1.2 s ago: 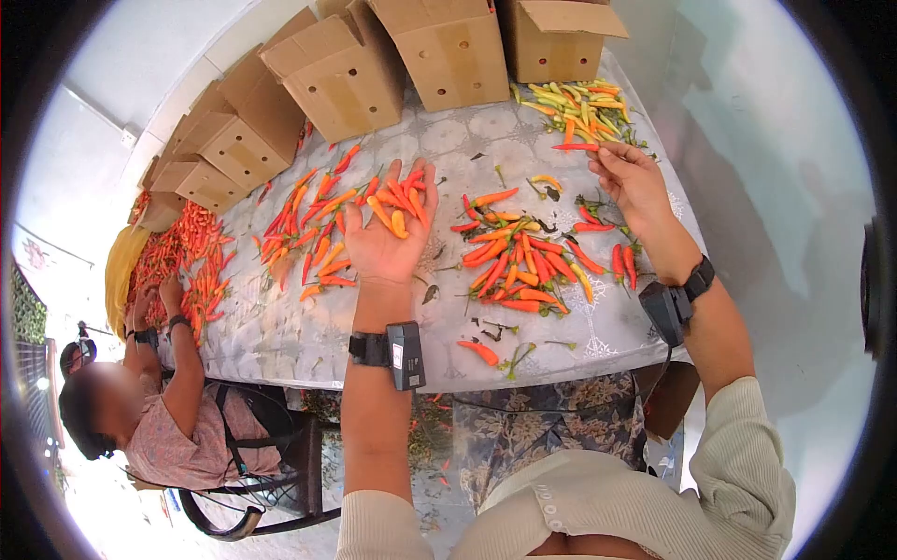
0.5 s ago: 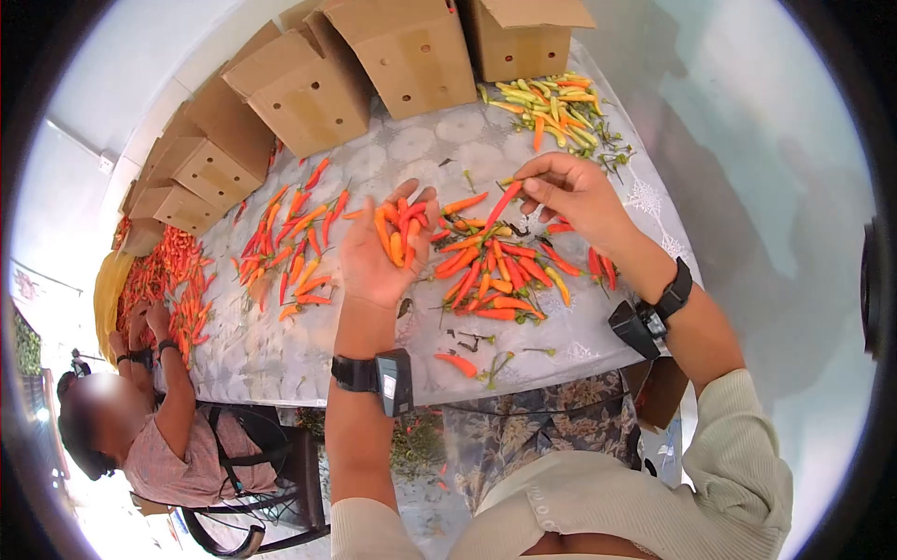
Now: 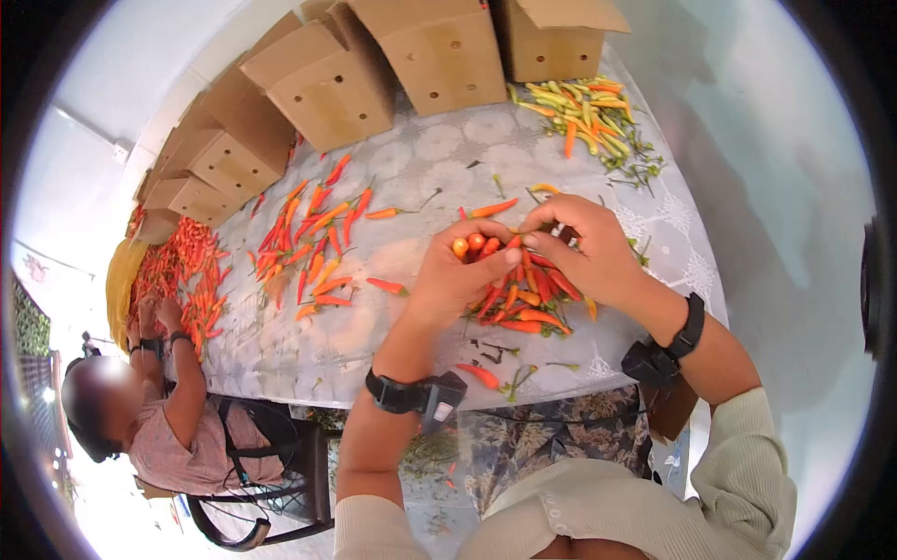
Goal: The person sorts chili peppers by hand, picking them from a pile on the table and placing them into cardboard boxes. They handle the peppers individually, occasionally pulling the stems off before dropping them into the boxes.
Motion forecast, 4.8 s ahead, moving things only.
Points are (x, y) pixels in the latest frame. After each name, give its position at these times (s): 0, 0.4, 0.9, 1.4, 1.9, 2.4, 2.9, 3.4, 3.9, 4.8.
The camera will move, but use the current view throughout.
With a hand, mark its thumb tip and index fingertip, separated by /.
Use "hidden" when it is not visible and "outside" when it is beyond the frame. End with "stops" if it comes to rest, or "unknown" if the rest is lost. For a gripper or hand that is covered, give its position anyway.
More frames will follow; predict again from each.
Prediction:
bunch of red and orange chili peppers: (476, 248) (481, 256) (451, 245) (442, 233) (447, 235) (459, 233) (485, 224) (476, 234) (461, 234) (467, 239)
red chili pepper: (512, 245) (515, 261) (465, 253) (463, 197) (474, 200) (487, 201) (512, 216) (494, 209) (491, 219) (486, 213)
short yellow chili pepper: hidden hidden hidden (434, 255) (439, 256) (449, 260) (483, 257) (505, 236) (532, 193) (533, 207)
orange chili pepper: hidden hidden hidden (459, 253) (467, 257) (480, 259) (474, 243) (484, 238) (509, 208) (505, 205)
left hand: (515, 254)/(510, 237) (520, 267)/(516, 251) (456, 225)/(473, 215) (400, 203)/(449, 179) (388, 203)/(451, 174) (411, 201)/(466, 174) (413, 198)/(494, 183) (420, 201)/(492, 187) (410, 203)/(471, 186) (409, 202)/(477, 184)
right hand: (531, 240)/(530, 227) (531, 251)/(537, 252) (616, 152)/(611, 153) (610, 164)/(621, 131) (545, 221)/(551, 209) (518, 266)/(502, 242) (504, 304)/(491, 282) (531, 249)/(525, 240) (543, 211)/(542, 199) (537, 224)/(535, 193)

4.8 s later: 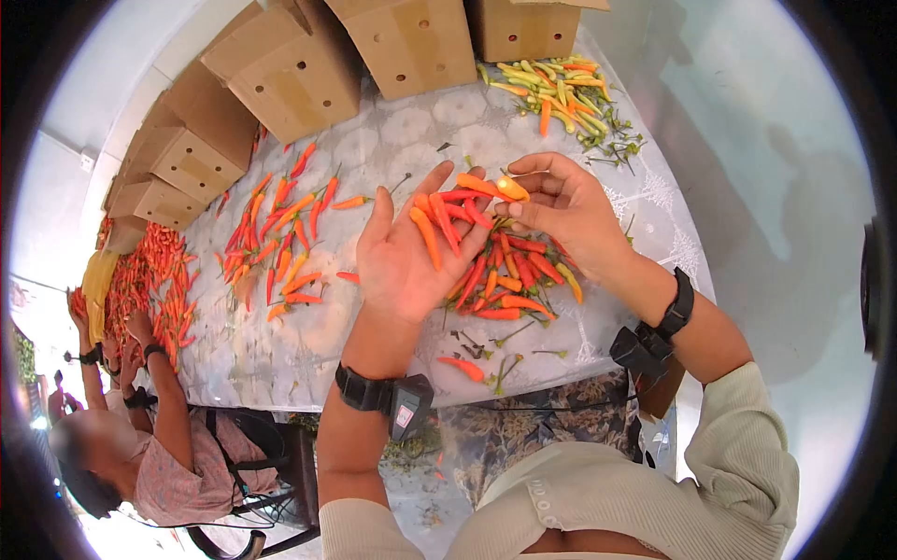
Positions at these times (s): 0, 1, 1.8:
short yellow chili pepper: (512, 188) (529, 194) (519, 206)
right hand: (516, 205)/(513, 173) (526, 201)/(503, 176) (533, 194)/(511, 159)

